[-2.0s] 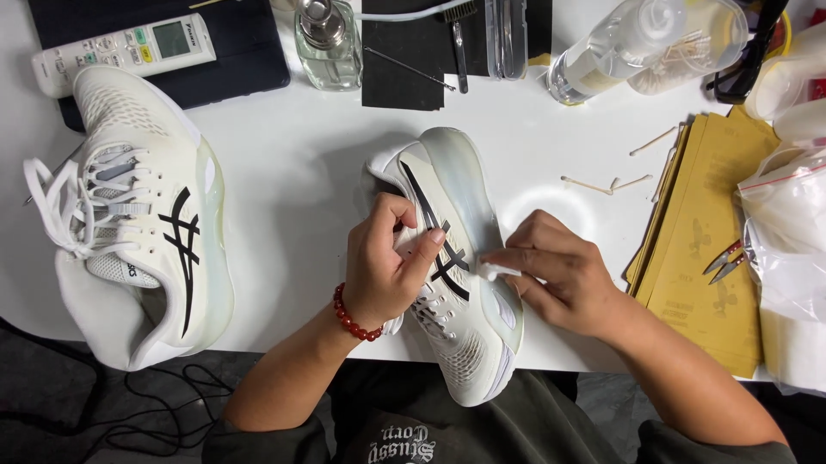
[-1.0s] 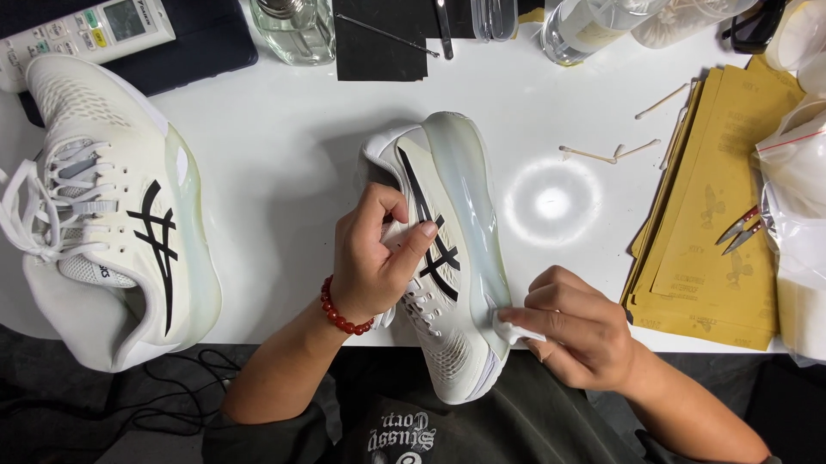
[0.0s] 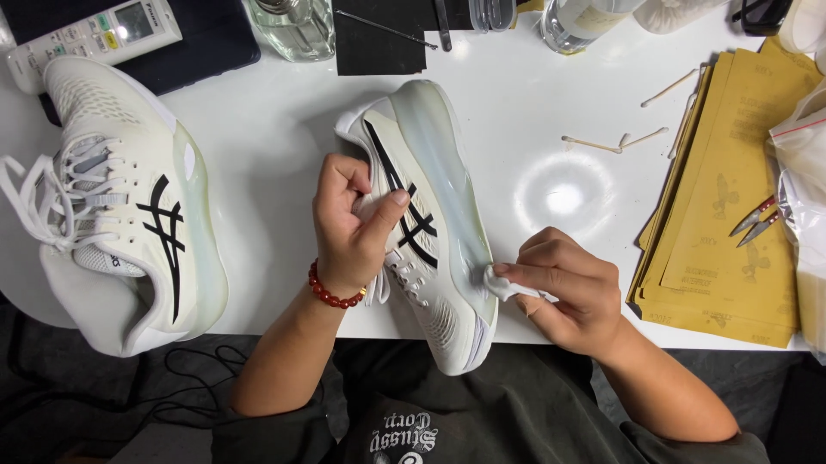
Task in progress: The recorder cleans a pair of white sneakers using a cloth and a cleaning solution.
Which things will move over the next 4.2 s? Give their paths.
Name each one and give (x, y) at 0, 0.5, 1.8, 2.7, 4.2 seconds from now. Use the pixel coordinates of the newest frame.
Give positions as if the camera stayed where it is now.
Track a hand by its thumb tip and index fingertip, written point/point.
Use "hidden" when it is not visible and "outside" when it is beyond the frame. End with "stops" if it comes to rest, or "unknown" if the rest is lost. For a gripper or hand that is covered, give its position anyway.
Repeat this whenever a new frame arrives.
white sneaker with black stripes: (426, 227) (409, 212) (392, 210) (391, 207) (391, 202)
small white cleaning cloth: (505, 285) (494, 295) (506, 310) (461, 353) (473, 314)
left hand: (401, 193)/(368, 188) (380, 175)/(347, 177) (461, 356)/(459, 312) (475, 325)/(443, 285) (481, 324)/(440, 297)
right hand: (514, 298)/(502, 267) (501, 303)/(493, 270) (505, 315)/(504, 294) (469, 352)/(461, 336) (471, 317)/(472, 292)

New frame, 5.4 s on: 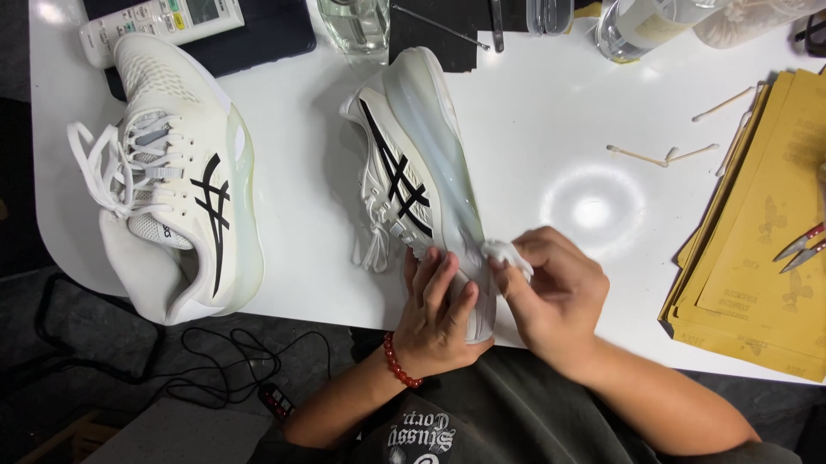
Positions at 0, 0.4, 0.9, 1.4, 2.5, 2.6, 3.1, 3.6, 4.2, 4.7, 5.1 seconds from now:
white sneaker with black stripes: (426, 193) (426, 198) (426, 200) (420, 203) (438, 202) (440, 202) (441, 199) (442, 195) (455, 190) (465, 200) (517, 244)
small white cleaning cloth: (506, 256) (504, 240) (475, 139) (470, 149) (508, 316) (494, 363) (516, 303) (520, 301) (530, 298) (526, 340) (586, 319)
left hand: (498, 314)/(470, 285) (496, 315)/(469, 284) (498, 323)/(468, 288) (486, 314)/(465, 288) (466, 319)/(462, 291) (488, 327)/(464, 291) (468, 323)/(470, 280) (477, 314)/(479, 276) (489, 312)/(498, 266) (487, 323)/(500, 271) (515, 362)/(507, 371)
right hand: (500, 266)/(503, 261) (495, 253)/(497, 255) (471, 147)/(471, 158) (465, 155)/(467, 166) (521, 309)/(521, 287) (504, 355)/(505, 337) (537, 299)/(532, 279) (523, 327)/(526, 309) (540, 312)/(535, 294) (525, 342)/(519, 338) (585, 315)/(600, 297)

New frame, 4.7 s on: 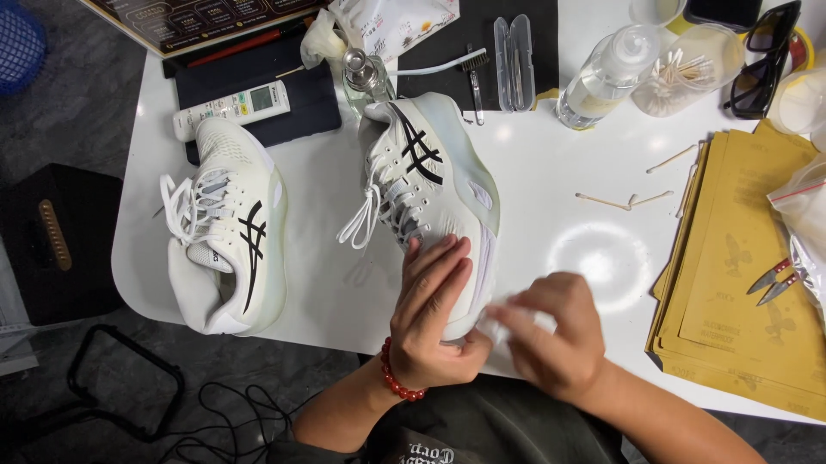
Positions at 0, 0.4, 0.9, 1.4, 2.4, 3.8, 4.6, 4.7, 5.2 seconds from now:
white sneaker with black stripes: (439, 209) (468, 228) (484, 228) (514, 226) (519, 263) (521, 253) (500, 254) (504, 256) (493, 226)
small white cleaning cloth: (494, 325) (536, 297) (538, 313) (547, 310) (566, 276) (537, 276) (518, 278) (514, 264) (568, 240)
left hand: (464, 315)/(463, 258) (478, 332)/(459, 319) (492, 324)/(477, 309) (518, 313)/(510, 290) (487, 264)/(530, 201) (475, 246)/(516, 186) (444, 232)/(497, 182) (458, 239)/(511, 189) (423, 200)/(477, 146)
right hand: (498, 333)/(484, 316) (537, 298)/(541, 275) (532, 330)/(526, 307) (544, 329)/(539, 313) (567, 259)/(577, 250) (548, 275)/(553, 258) (519, 265)/(531, 251) (532, 251)/(534, 240) (588, 233)/(545, 225)

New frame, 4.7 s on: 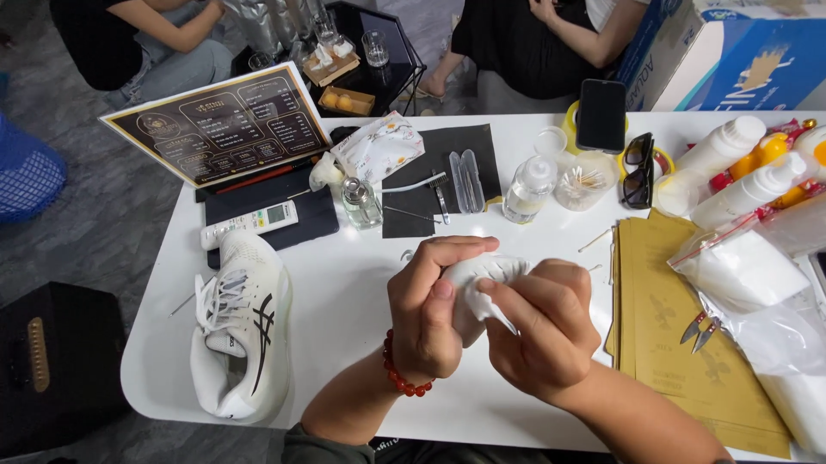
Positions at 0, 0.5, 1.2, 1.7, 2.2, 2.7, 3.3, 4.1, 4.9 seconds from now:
white sneaker with black stripes: (475, 291) (465, 272) (462, 270) (473, 266) (474, 271) (469, 273) (468, 269) (467, 276) (470, 268)
small white cleaning cloth: (485, 304) (527, 292) (472, 301) (463, 294) (474, 297) (481, 309) (450, 308) (459, 322) (452, 305)
left hand: (441, 279)/(475, 246) (416, 254)/(450, 221) (421, 259)/(452, 223) (428, 261)/(469, 234) (424, 258)/(463, 226) (416, 254)/(456, 223) (415, 258)/(458, 228) (411, 254)/(450, 226) (422, 265)/(461, 233)
right hand: (499, 297)/(495, 280) (539, 283)/(509, 282) (480, 292)/(477, 278) (480, 286)/(474, 272) (491, 293)/(481, 276) (494, 298)/(488, 285) (463, 301)/(457, 285) (477, 315)/(467, 299) (468, 308)/(459, 290)

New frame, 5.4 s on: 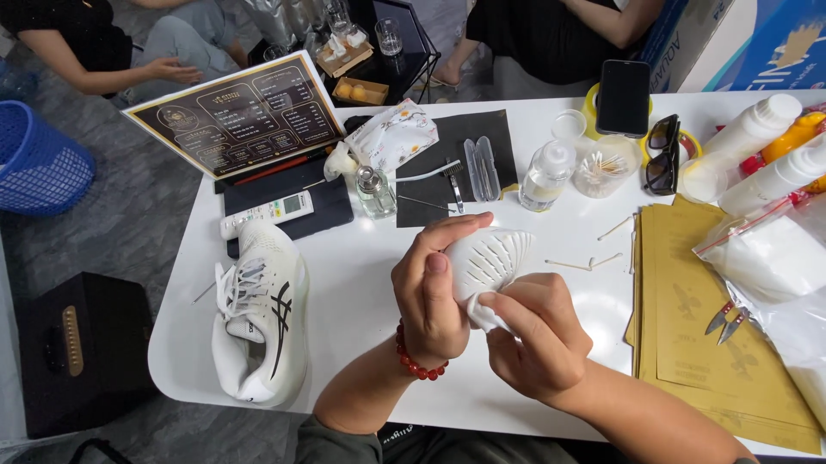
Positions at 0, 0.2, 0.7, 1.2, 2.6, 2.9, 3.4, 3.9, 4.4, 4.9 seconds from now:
white sneaker with black stripes: (485, 268) (491, 262) (489, 265) (492, 261) (453, 275) (459, 283) (462, 291) (467, 296) (466, 277) (458, 271)
small white cleaning cloth: (484, 313) (479, 302) (488, 307) (496, 294) (501, 320) (505, 336) (499, 326) (488, 332) (527, 334) (519, 308)
left hand: (436, 255)/(471, 222) (440, 258)/(476, 226) (440, 255)/(475, 222) (448, 258)/(486, 226) (402, 251)/(438, 236) (410, 267)/(450, 262) (420, 281)/(459, 273) (436, 289)/(472, 284) (391, 255)/(433, 253) (396, 242)/(433, 233)
right hand: (506, 311)/(491, 290) (493, 302)/(487, 279) (501, 310)/(491, 282) (506, 297)/(497, 267) (504, 310)/(504, 300) (517, 328)/(512, 313) (515, 332)/(508, 297) (505, 327)/(501, 294) (527, 335)/(533, 308) (518, 310)/(523, 291)

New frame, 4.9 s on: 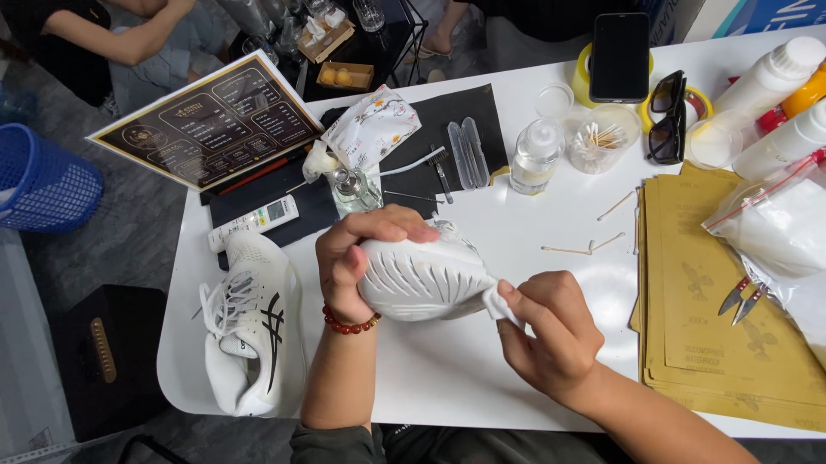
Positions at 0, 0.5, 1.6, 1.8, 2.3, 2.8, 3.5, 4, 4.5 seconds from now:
white sneaker with black stripes: (426, 276) (429, 263) (433, 261) (436, 265) (445, 289) (455, 360) (487, 372) (482, 375) (470, 367)
small white cleaning cloth: (499, 304) (489, 245) (473, 255) (491, 269) (500, 266) (498, 360) (520, 369) (556, 305) (555, 289)
left hand: (357, 255)/(398, 238) (362, 234)/(404, 204) (443, 264)/(436, 213) (437, 259)/(428, 200) (471, 278)/(440, 233) (485, 351)/(467, 299) (497, 364)/(494, 310) (494, 361)/(480, 308) (474, 335)/(463, 273)
right hand: (501, 305)/(500, 287) (500, 254)/(491, 228) (480, 250)/(467, 224) (498, 268)/(484, 245) (506, 265)/(495, 244) (512, 337)/(492, 311) (527, 368)/(514, 338) (541, 327)/(532, 310) (572, 291)/(555, 279)

